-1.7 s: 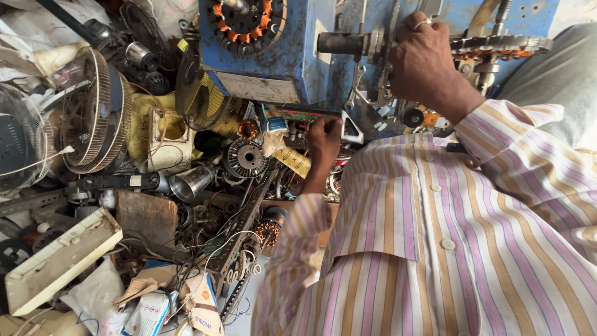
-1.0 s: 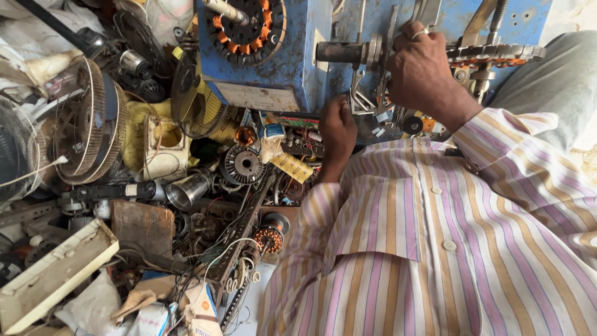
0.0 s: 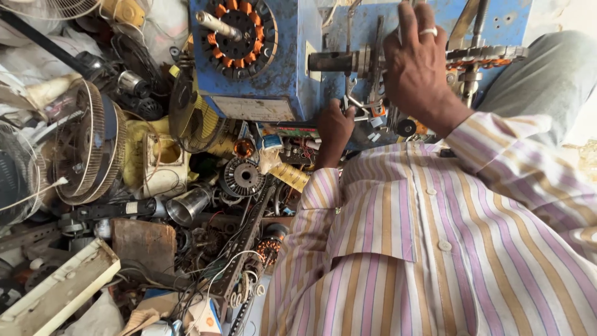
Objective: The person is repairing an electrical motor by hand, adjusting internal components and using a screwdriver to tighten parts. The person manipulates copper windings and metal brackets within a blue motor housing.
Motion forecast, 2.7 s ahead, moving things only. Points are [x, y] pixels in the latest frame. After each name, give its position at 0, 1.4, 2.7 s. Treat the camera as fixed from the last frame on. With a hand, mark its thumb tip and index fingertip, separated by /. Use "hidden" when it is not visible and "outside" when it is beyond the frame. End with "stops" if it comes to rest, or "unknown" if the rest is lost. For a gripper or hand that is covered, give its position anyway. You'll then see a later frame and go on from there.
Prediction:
bent metal winding arm: [353, 101] [373, 83] [365, 121]
partly wound stator on steel shaft: [479, 56] [479, 56] [468, 62]
left hand: [353, 106]/[341, 104] outside [387, 62]/[401, 45]
right hand: [401, 61]/[396, 47] [407, 76]/[400, 64] [495, 71]/[508, 60]

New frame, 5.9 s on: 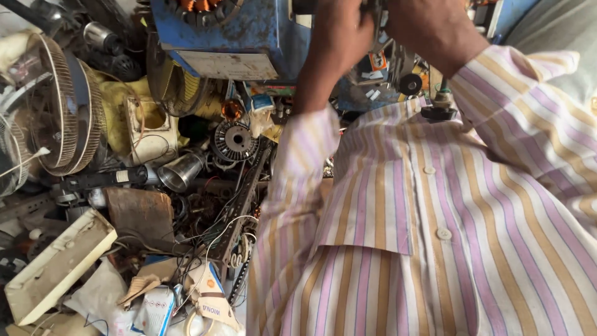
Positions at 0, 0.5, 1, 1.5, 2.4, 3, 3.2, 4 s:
small silver spanner: hidden hidden hidden [337, 91] outside outside outside outside
right hand: [395, 15]/[399, 9] [399, 11]/[399, 8] [406, 10]/[402, 5] [409, 3]/outside outside outside outside outside

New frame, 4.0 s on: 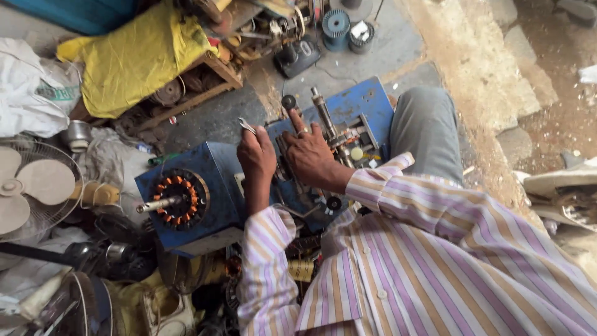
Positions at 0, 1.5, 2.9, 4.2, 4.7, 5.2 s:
small silver spanner: [248, 128] [290, 204] [281, 226] [286, 186] [287, 179] [261, 218]
left hand: [263, 129]/[262, 134] [297, 194]/[291, 190] [289, 207]/[288, 199] [293, 183]/[288, 181] [291, 183]/[288, 184] [272, 212]/[278, 213]
right hand: [294, 158]/[292, 149] [294, 171]/[293, 165] [300, 168]/[300, 166] [295, 167]/[294, 164] [295, 171]/[293, 166] [291, 177]/[289, 175]

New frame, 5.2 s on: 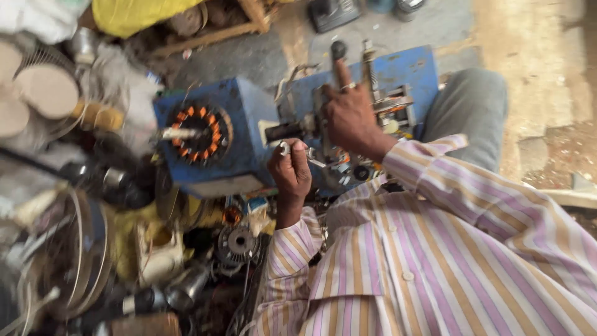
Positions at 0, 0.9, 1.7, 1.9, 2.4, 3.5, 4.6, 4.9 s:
small silver spanner: [287, 148] [316, 155] hidden hidden hidden hidden [304, 176] [304, 176]
thin copper wire: hidden hidden [424, 163] [398, 157] [420, 171] [428, 152] [364, 198] [364, 193]
left hand: [302, 145]/[306, 150] [337, 172]/[335, 165] [415, 171]/[417, 160] [401, 163]/[403, 145] [405, 176]/[408, 167] [416, 159]/[417, 152] [363, 197]/[358, 194] [363, 197]/[358, 193]
right hand: [332, 117]/[330, 113] [459, 124]/[462, 115] [407, 187]/[384, 145] [403, 170]/[400, 162] [430, 192]/[431, 186] [467, 163]/[457, 134] [399, 211]/[372, 174] [392, 213]/[368, 176]

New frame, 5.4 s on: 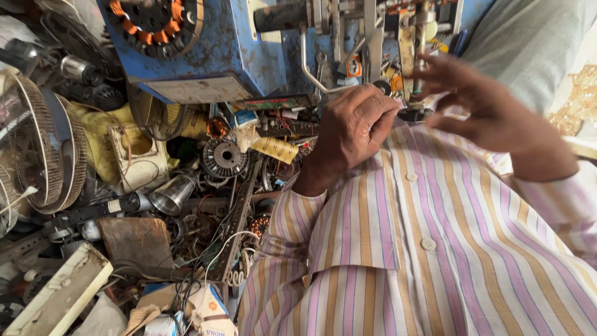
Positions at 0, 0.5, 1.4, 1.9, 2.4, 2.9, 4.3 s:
bent metal winding arm: [311, 77] [311, 77] [311, 77] [311, 77] [311, 77] [318, 71] [303, 63]
thin copper wire: [403, 103] [409, 105] [394, 95] [399, 91] [355, 77] [364, 74] hidden
left hand: [398, 109]/[393, 104] [402, 108]/[396, 103] [385, 102]/[382, 100] [391, 96]/[386, 89] [350, 79]/[349, 78] [366, 82]/[364, 80] [337, 50]/[331, 36]
right hand: [444, 122]/[431, 69] [457, 120]/[435, 70] [423, 100]/[423, 69] [419, 89]/[424, 86] [487, 25]/[492, 16] [391, 88]/[386, 66] [422, 44]/[414, 35]

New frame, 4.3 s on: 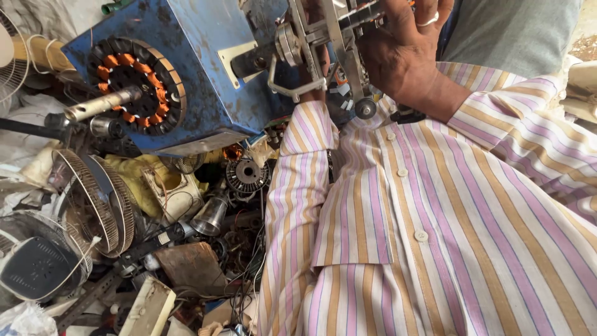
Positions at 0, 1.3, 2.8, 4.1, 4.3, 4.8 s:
bent metal winding arm: [280, 88] [300, 73] [279, 110] stops
left hand: [308, 66]/[298, 54] [305, 99]/[283, 86] [283, 136]/[278, 133] [111, 148]/[111, 135] [110, 150]/[112, 140] [280, 153]/[273, 151]
right hand: [376, 46]/[366, 40] [364, 49]/[355, 45] [359, 48]/[350, 48] [347, 49]/[350, 44] [345, 50]/[350, 41] [338, 53]/[340, 44]

